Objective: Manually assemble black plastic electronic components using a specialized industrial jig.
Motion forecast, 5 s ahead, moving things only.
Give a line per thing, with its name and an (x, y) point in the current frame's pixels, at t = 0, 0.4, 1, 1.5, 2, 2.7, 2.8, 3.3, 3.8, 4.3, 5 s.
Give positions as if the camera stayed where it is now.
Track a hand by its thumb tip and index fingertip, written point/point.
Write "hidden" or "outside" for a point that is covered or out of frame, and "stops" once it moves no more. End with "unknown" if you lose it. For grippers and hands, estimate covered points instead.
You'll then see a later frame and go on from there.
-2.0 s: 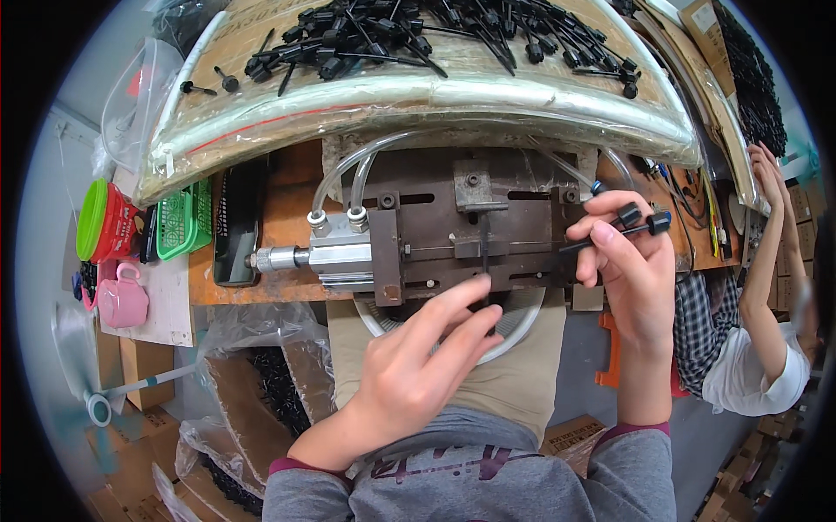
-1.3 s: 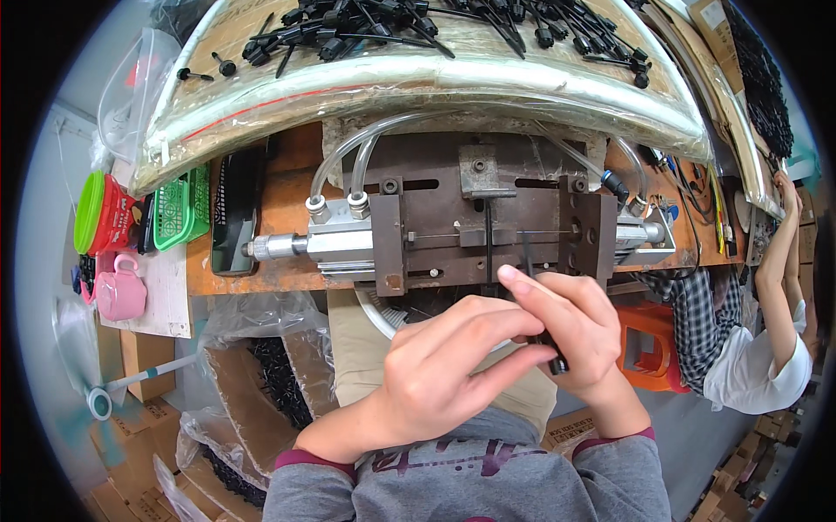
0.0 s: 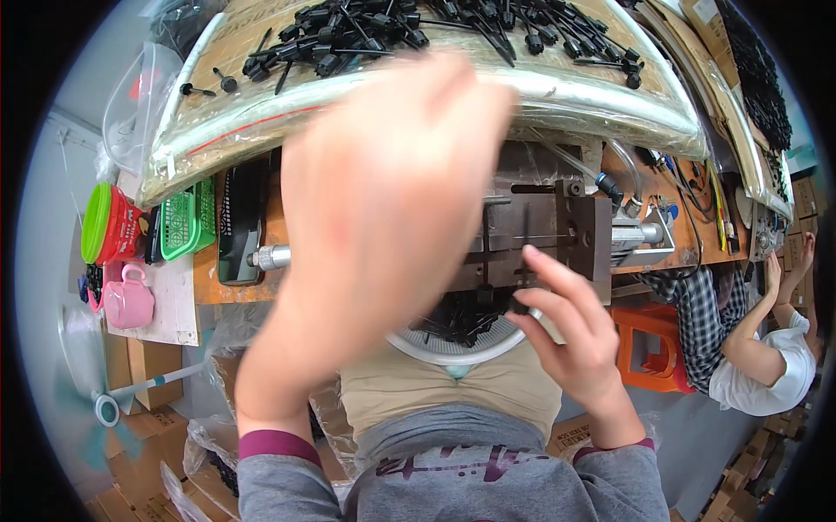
black plastic stem part: (525, 254) (478, 235) hidden hidden hidden hidden hidden hidden hidden hidden hidden
black plastic stem part: hidden hidden (365, 86) (487, 245) (482, 228) hidden hidden hidden hidden hidden hidden
black plastic stem part: hidden hidden hidden hidden hidden (501, 281) (480, 262) (481, 235) hidden hidden hidden
black plastic stem part: hidden hidden hidden (501, 1) outside (588, 162) (607, 169) (581, 250) (478, 241) (478, 257) hidden
left hand: (465, 123)/(483, 100) (478, 16)/(477, 11) (375, 136)/(373, 27) (490, 329)/(488, 302) (482, 311)/(481, 293) (474, 343)/(496, 307) (470, 329)/(487, 299) (476, 313)/(486, 283) (492, 32)/outside (417, 12)/(416, 3) (478, 360)/(474, 330)
right hand: (517, 315)/(527, 294) (492, 310)/(494, 301) outside (498, 17)/outside outside (559, 211)/(552, 167) (576, 216)/(579, 164) (556, 308)/(575, 265) (488, 315)/(487, 298) (487, 285)/(497, 247) (628, 160)/(603, 125)

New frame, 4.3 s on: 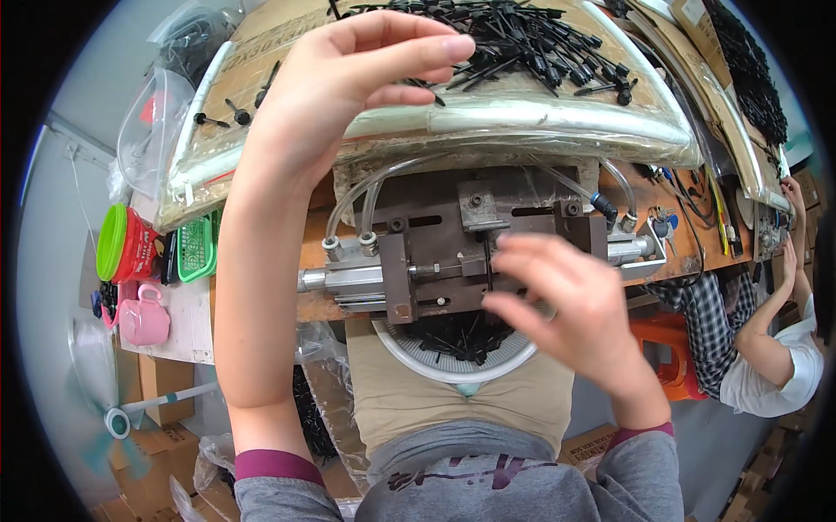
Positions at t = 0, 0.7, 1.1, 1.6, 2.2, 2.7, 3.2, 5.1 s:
black plastic stem part: hidden (504, 299) (495, 257) (498, 279) hidden hidden hidden hidden
black plastic stem part: hidden (609, 176) (629, 230) (519, 272) (490, 255) hidden hidden hidden
left hand: (434, 52)/(432, 41) (489, 368)/(486, 340) (492, 327)/(496, 305) (486, 116)/(488, 92) (465, 46)/(465, 40) outside (461, 326)/(472, 260) (488, 333)/(485, 297)
right hand: (498, 300)/(507, 265) (624, 181)/(601, 150) (630, 264)/(630, 204) (525, 328)/(530, 306) (500, 330)/(503, 315) (533, 76)/(544, 51) (485, 38)/(521, 31) (616, 188)/(576, 196)

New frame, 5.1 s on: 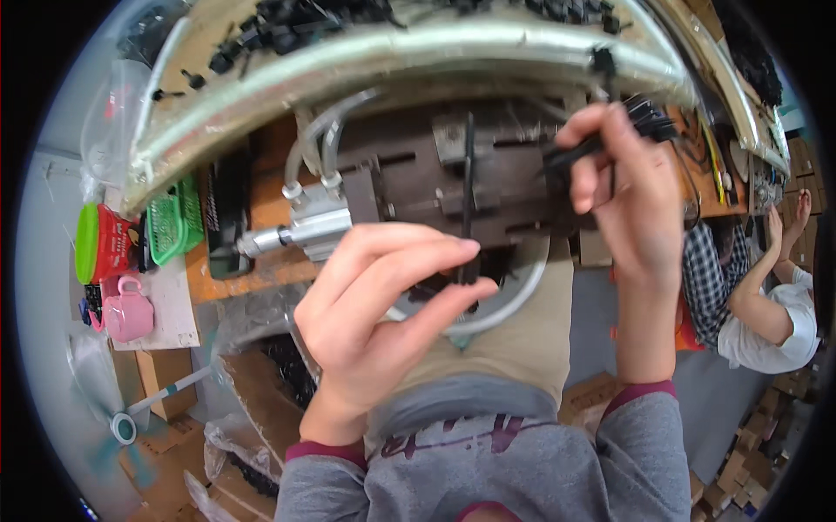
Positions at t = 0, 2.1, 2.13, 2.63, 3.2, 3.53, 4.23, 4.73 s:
black plastic stem part: hidden (508, 299) (494, 291) (473, 194) (480, 228) hidden hidden hidden
black plastic stem part: (604, 138) (600, 218) (598, 210) (630, 215) (492, 230) (472, 200) (475, 216) (486, 352)
black plastic stem part: (618, 147) (608, 223) (609, 217) (637, 239) (569, 297) (531, 298) (528, 296) (534, 381)
left hand: (471, 281)/(462, 239) (486, 356)/(480, 296) (483, 352)/(476, 296) (476, 273)/(478, 247) (496, 308)/(495, 253) (478, 282)/(480, 256) (485, 292)/(485, 275) (457, 321)/(470, 319)
right hand: (608, 109)/(561, 119) (610, 187)/(589, 198) (615, 180)/(593, 190) (610, 219)/(629, 186) (550, 247)/(529, 208) (519, 286)/(522, 272) (499, 306)/(500, 286) (503, 398)/(502, 372)

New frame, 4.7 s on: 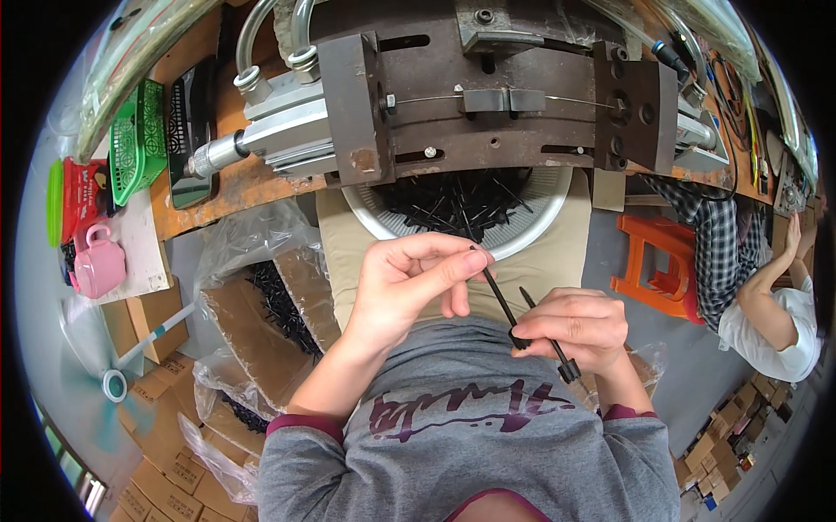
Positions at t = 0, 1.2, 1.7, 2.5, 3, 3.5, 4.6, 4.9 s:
black plastic stem part: (499, 298) (500, 310) (503, 300) (501, 286) (520, 283) (521, 281) (508, 113) hidden
black plastic stem part: (553, 341) (554, 355) (550, 348) (583, 256) (606, 254) (608, 256) (567, 128) (500, 91)
left hand: (467, 256)/(482, 254) (469, 260)/(487, 261) (478, 269)/(492, 260) (500, 314)/(506, 278) (489, 359)/(503, 330) (492, 356)/(506, 325) outside unknown
right hand: (513, 355)/(517, 325) (515, 372)/(515, 342) (512, 361)/(515, 330) (524, 241)/(498, 237) (547, 234)/(515, 243) (546, 237)/(517, 240) (549, 213)/(577, 188) (499, 200)/(518, 181)

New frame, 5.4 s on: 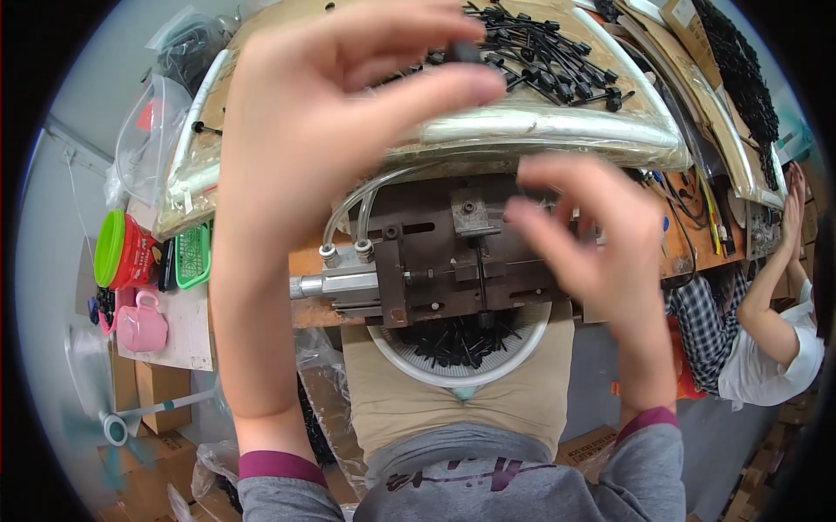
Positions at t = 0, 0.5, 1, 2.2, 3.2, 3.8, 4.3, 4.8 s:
black plastic stem part: (455, 55) (478, 262) (486, 256) hidden hidden hidden hidden hidden
black plastic stem part: hidden hidden hidden (449, 14) (486, 265) hidden hidden hidden
black plastic stem part: hidden hidden hidden hidden hidden (504, 323) (487, 264) hidden
black plastic stem part: hidden hidden hidden (566, 23) (618, 148) (594, 241) (601, 283) (508, 310)
black plastic stem part: hidden hidden hidden hidden (572, 186) (577, 288) (564, 299) (504, 320)
black plastic stem part: hidden hidden hidden hidden (596, 183) (584, 279) (581, 289) (528, 307)
black plastic stem part: hidden hidden hidden hidden (654, 140) (636, 235) (641, 344) (572, 386)
left hand: (477, 84)/(477, 38) (484, 340)/(486, 313) (490, 331)/(490, 311) (469, 24)/outside (489, 332)/(491, 311) (495, 384)/(500, 353) (483, 337)/(488, 310) (508, 374)/(508, 341)
right hand: (518, 218)/(535, 179) (479, 76)/(463, 30) (530, 47)/(529, 25) (566, 29)/(553, 21) (625, 153)/(602, 129) (596, 257)/(588, 238) (588, 303)/(593, 285) (532, 333)/(532, 308)

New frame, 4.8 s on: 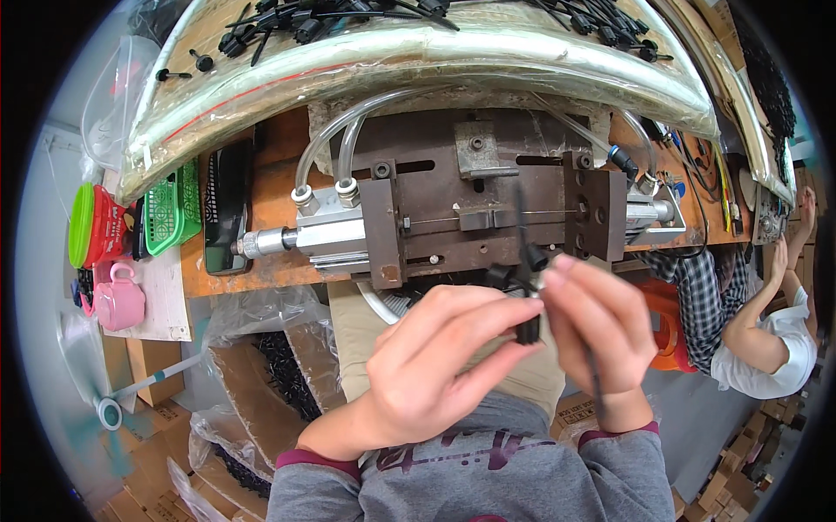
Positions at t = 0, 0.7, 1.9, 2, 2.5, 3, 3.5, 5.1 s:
black plastic stem part: (525, 274) (491, 233) hidden hidden hidden hidden hidden hidden
black plastic stem part: (512, 281) hidden (491, 241) (491, 241) hidden hidden hidden hidden
black plastic stem part: (543, 268) (610, 291) (569, 334) (555, 310) (488, 213) (490, 234) hidden hidden
black plastic stem part: (592, 365) (629, 274) (606, 260) (643, 234) (577, 243) (501, 224) (487, 204) hidden
bunch of black plastic stem parts: hidden hidden hidden hidden hidden hidden (597, 5) (610, 250)
left hand: (516, 346)/(521, 310) (532, 347)/(554, 299) (525, 385)/(554, 358) (517, 398)/(545, 372) (486, 301)/(492, 270) (494, 306)/(510, 266) (495, 291)/(494, 268) (423, 338)/(406, 279)
right hand: (545, 298)/(551, 271) (582, 285)/(585, 260) (579, 288)/(578, 249) (620, 250)/(612, 216) (546, 305)/(590, 215) (566, 187)/(580, 133) (586, 18)/outside (572, 285)/(574, 253)

